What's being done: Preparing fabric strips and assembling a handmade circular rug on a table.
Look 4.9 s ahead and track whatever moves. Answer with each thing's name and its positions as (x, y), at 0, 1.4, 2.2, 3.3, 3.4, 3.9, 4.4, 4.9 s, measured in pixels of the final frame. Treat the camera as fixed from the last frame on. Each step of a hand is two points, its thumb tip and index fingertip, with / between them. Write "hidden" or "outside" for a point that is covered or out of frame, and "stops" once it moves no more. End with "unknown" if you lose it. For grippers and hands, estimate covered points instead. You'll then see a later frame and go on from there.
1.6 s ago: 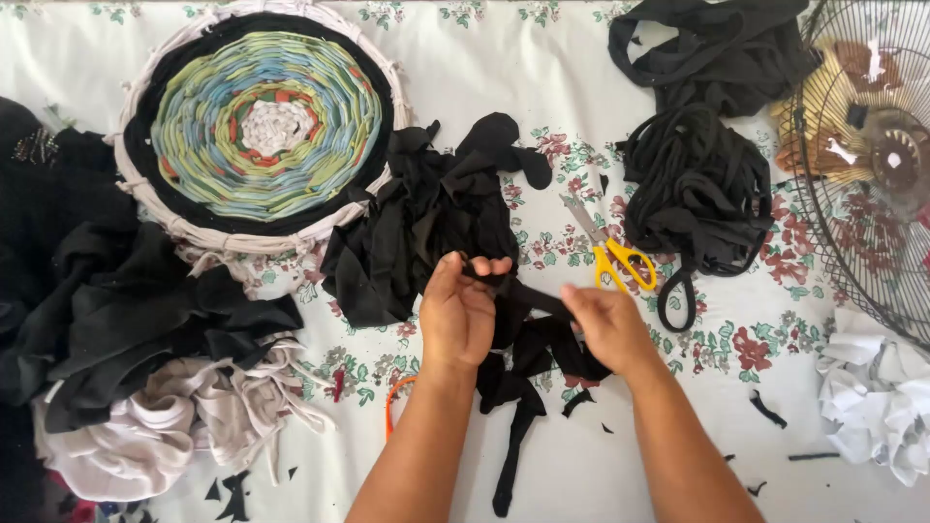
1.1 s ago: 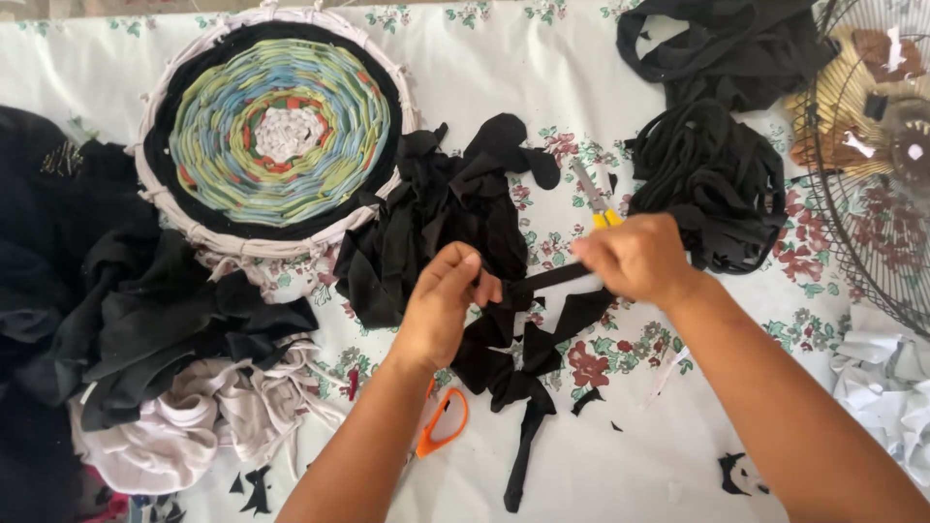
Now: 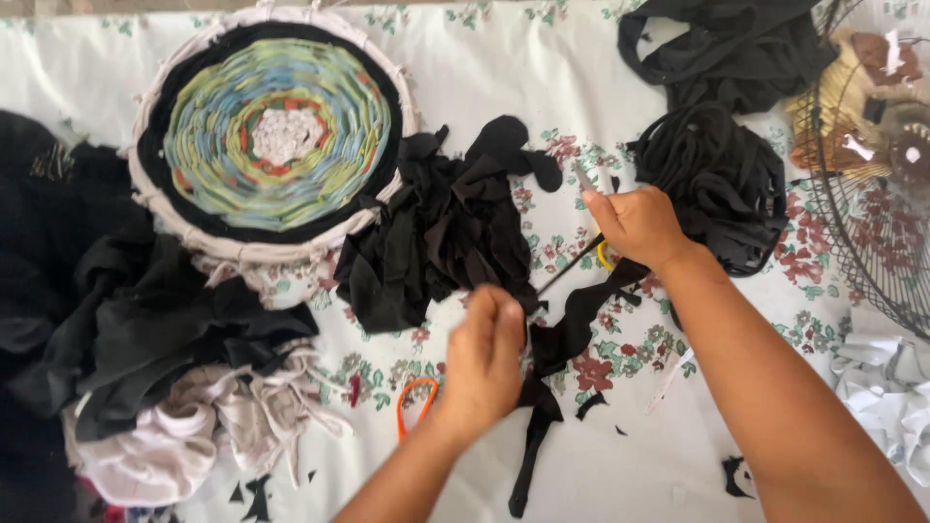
long black fabric strip: (555, 279) (579, 271) (575, 280) (573, 263) (585, 268) (608, 290) (556, 249) (561, 254)
left hand: (511, 307)/(515, 319) (522, 328)/(508, 326) (514, 330)/(504, 324) (530, 257)/(525, 270) (556, 280)/(548, 290) (604, 325)/(588, 331) (522, 230)/(506, 244) (505, 231)/(496, 233)
right hand: (585, 197)/(610, 225) (660, 147)/(653, 146) (675, 159)/(666, 157) (624, 190)/(622, 181) (632, 188)/(626, 174) (642, 187)/(635, 175) (582, 216)/(566, 188) (603, 192)/(583, 207)

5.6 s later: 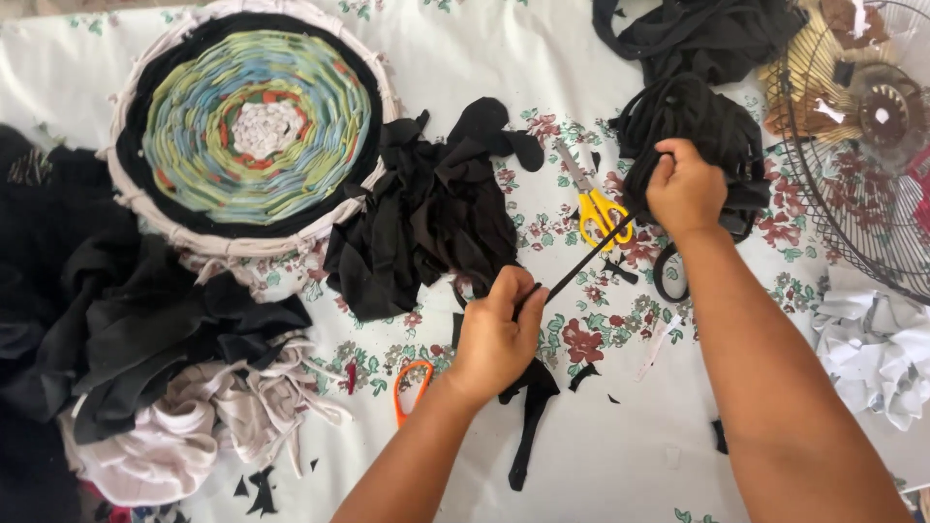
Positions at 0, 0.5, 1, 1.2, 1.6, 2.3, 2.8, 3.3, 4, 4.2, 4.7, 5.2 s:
long black fabric strip: (581, 264) (559, 248) (537, 245) (525, 252) (525, 250) (557, 226) (597, 253) (595, 254) (541, 233) (535, 276) (534, 288) (550, 278)
left hand: (544, 291)/(529, 292) (491, 267)/(479, 272) (514, 217)/(510, 217) (496, 214)/(488, 216) (459, 215)/(451, 226) (508, 242)/(498, 246) (579, 297)/(566, 293) (580, 300)/(568, 297) (530, 264)/(533, 267) (515, 259)/(514, 258) (528, 273)/(533, 267) (546, 266)/(551, 257)
right hand: (665, 154)/(660, 147) (652, 159)/(650, 151) (546, 246)/(506, 210) (536, 255)/(512, 215) (577, 242)/(565, 233) (611, 177)/(606, 188) (649, 149)/(645, 169) (627, 137)/(621, 160) (621, 166)/(620, 189) (587, 240)/(578, 241) (555, 271)/(546, 262) (563, 261)/(561, 257)

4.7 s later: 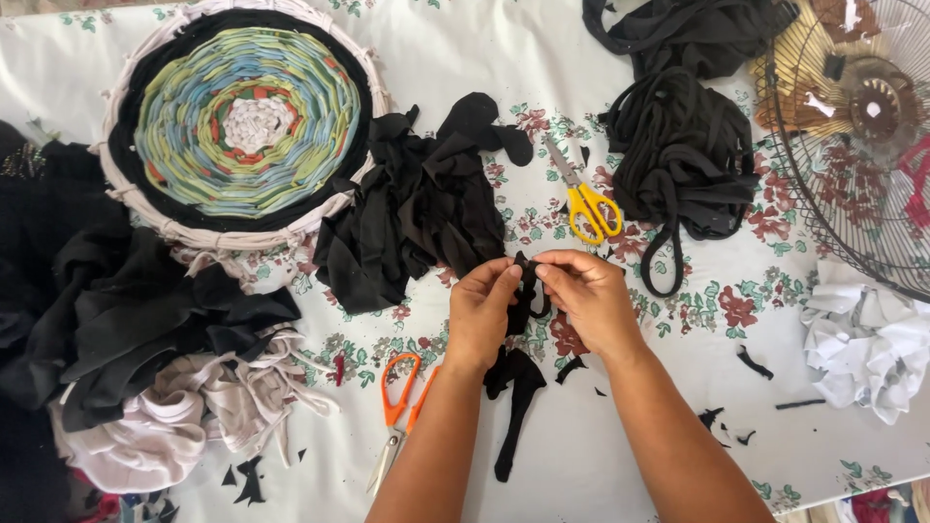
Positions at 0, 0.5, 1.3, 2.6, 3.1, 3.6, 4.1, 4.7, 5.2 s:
long black fabric strip: (523, 286) (539, 277) (531, 268) (532, 278) (544, 282) (543, 296) (541, 301) (550, 299) (540, 305)
left hand: (517, 271)/(522, 265) (536, 264)/(540, 256) (521, 254)/(524, 246) (528, 261)/(529, 255) (539, 268)/(541, 258) (535, 262)/(545, 254) (534, 268)/(542, 274) (543, 269)/(545, 261) (538, 263)/(541, 250)
right hand: (543, 269)/(535, 260) (552, 260)/(550, 255) (537, 249)/(536, 238) (542, 265)/(545, 262) (552, 266)/(559, 255) (554, 267)/(554, 258) (547, 280)/(546, 273) (561, 269)/(564, 259) (555, 274)/(555, 265)

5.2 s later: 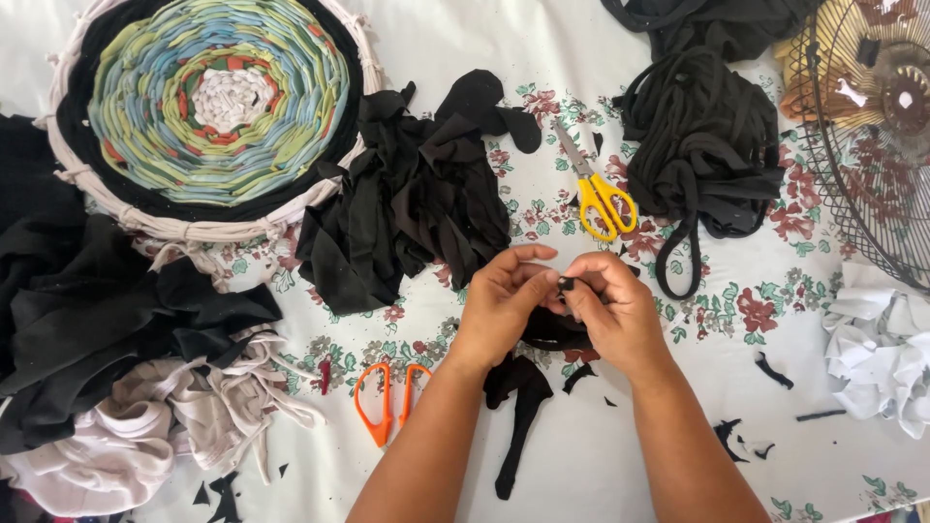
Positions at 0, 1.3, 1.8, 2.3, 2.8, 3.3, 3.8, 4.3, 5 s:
long black fabric strip: (552, 323) (561, 286) (560, 294) (550, 296) (538, 301) (537, 309) (495, 310) (502, 303) (504, 294)
left hand: (551, 275)/(556, 259) (355, 219)/(365, 190) (472, 239)/(468, 238) (464, 250)/(458, 250) (517, 275)/(534, 224) (518, 262)/(510, 249) (461, 233)/(466, 236) (494, 258)/(486, 251) (497, 275)/(492, 262)
right hand: (570, 287)/(570, 277) (599, 258)/(593, 253) (572, 261)/(569, 256) (555, 264)/(551, 261) (548, 265)/(540, 263) (525, 278)/(539, 268) (549, 246)/(549, 242) (506, 246)/(502, 244) (534, 260)/(519, 250)

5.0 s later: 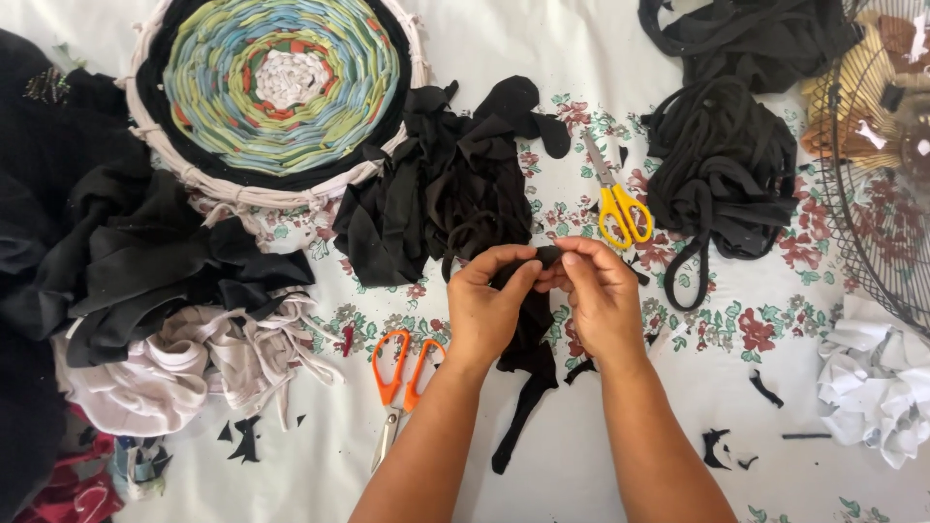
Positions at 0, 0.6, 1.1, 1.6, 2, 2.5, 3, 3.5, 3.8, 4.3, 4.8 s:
long black fabric strip: (536, 283) (532, 277) (524, 291) (532, 286) (536, 287) (538, 286) (541, 291) (557, 260) (563, 246) (552, 251) (570, 226)
left hand: (531, 265)/(528, 253) (515, 266)/(517, 262) (508, 258)/(508, 258) (516, 267)/(523, 276) (528, 272)/(522, 257) (518, 269)/(529, 276) (526, 296)/(524, 291) (490, 278)/(481, 283) (481, 264)/(474, 270) (543, 256)/(529, 261) (479, 235)/(473, 283)
right hand: (569, 254)/(555, 243) (556, 259)/(550, 268) (538, 274)/(539, 267) (538, 270)/(537, 257) (542, 265)/(543, 263) (564, 260)/(564, 256) (566, 256)/(541, 253) (581, 204)/(606, 242) (597, 190)/(613, 224) (562, 205)/(574, 233) (627, 157)/(639, 195)

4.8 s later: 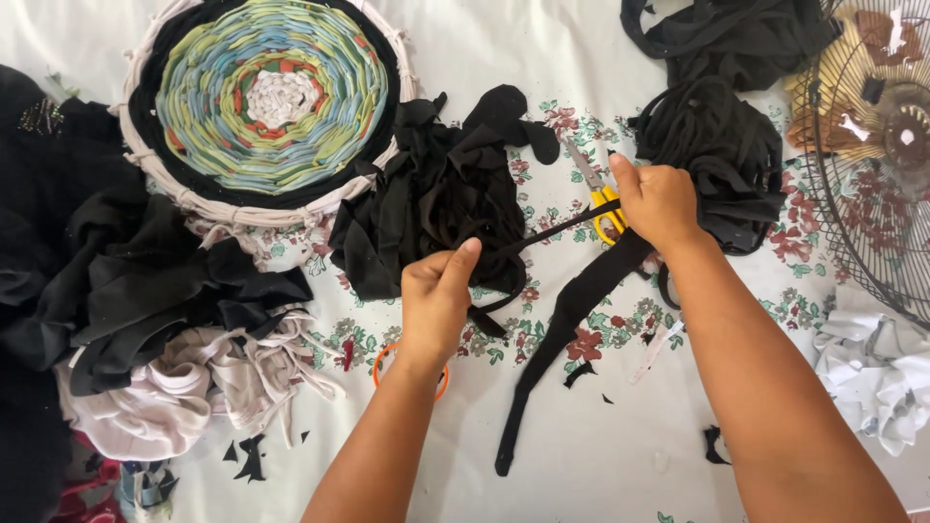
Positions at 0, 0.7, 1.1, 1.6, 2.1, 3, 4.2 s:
long black fabric strip: (559, 230) (575, 233) (570, 237) (572, 255) (591, 278) (574, 244) (557, 224)
left hand: (469, 243)/(466, 290) (484, 263)/(470, 315) (490, 265)/(475, 314) (520, 256)/(497, 213) (594, 267)/(583, 252) (441, 229)/(440, 288) (535, 260)/(482, 193)
right hand: (614, 159)/(628, 195) (636, 162)/(639, 187) (631, 162)/(637, 188) (590, 177)/(585, 190) (611, 158)/(576, 196) (618, 155)/(614, 184) (554, 190)/(562, 207)

